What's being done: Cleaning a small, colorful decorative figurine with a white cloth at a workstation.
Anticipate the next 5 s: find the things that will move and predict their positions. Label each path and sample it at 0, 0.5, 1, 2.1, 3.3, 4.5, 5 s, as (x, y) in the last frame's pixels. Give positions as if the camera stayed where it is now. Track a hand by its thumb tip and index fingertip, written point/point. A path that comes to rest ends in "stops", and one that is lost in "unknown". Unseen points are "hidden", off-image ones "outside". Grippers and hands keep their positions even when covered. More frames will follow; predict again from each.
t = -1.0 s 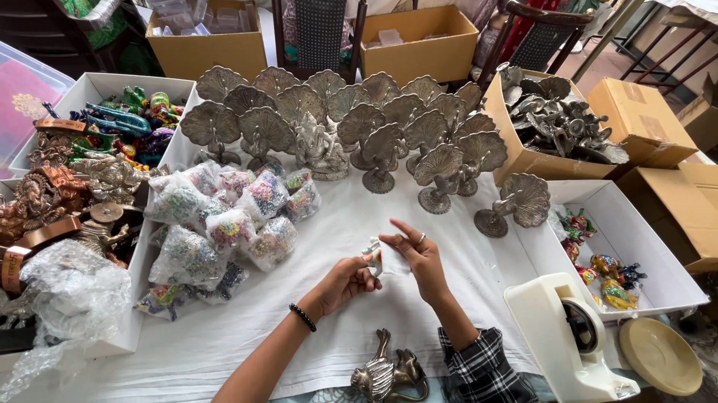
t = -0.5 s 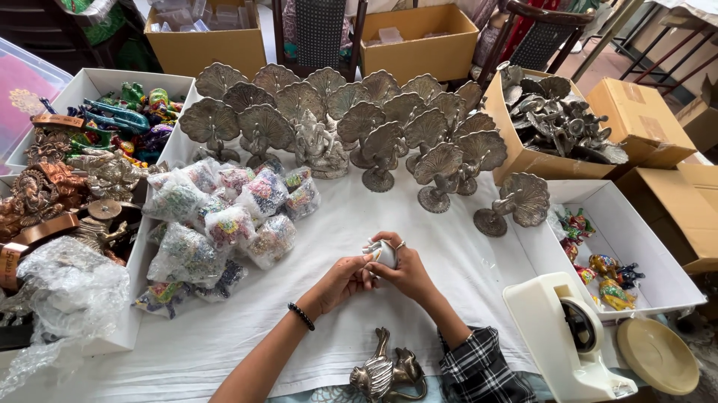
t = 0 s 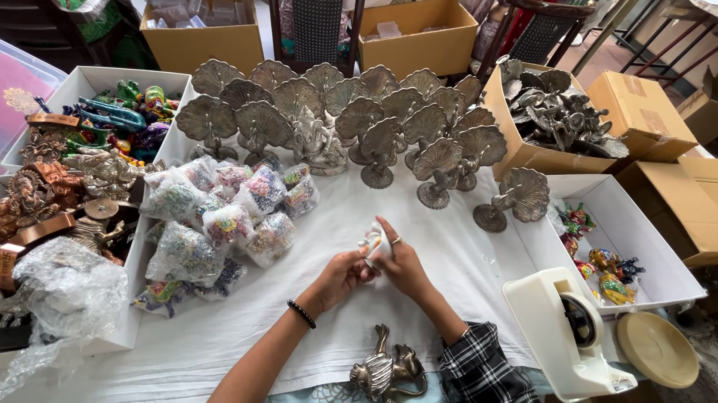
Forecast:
small colorful figurine: (371, 245) (372, 251) (375, 243) (380, 266) (380, 253) (376, 265) (376, 251)
small white cloth: (379, 243) (382, 247) (384, 246) (385, 275) (397, 248) (380, 251) (382, 252)
left hand: (366, 251)/(371, 267) (365, 251)/(376, 264) (365, 252)/(377, 258) (380, 270)/(390, 271) (369, 250)/(373, 236) (374, 271)/(386, 260) (372, 261)/(385, 248)
right hand: (375, 252)/(380, 217) (369, 253)/(377, 233) (371, 257)/(371, 227) (388, 248)/(384, 257) (403, 234)/(399, 213) (385, 242)/(394, 209) (391, 246)/(413, 214)

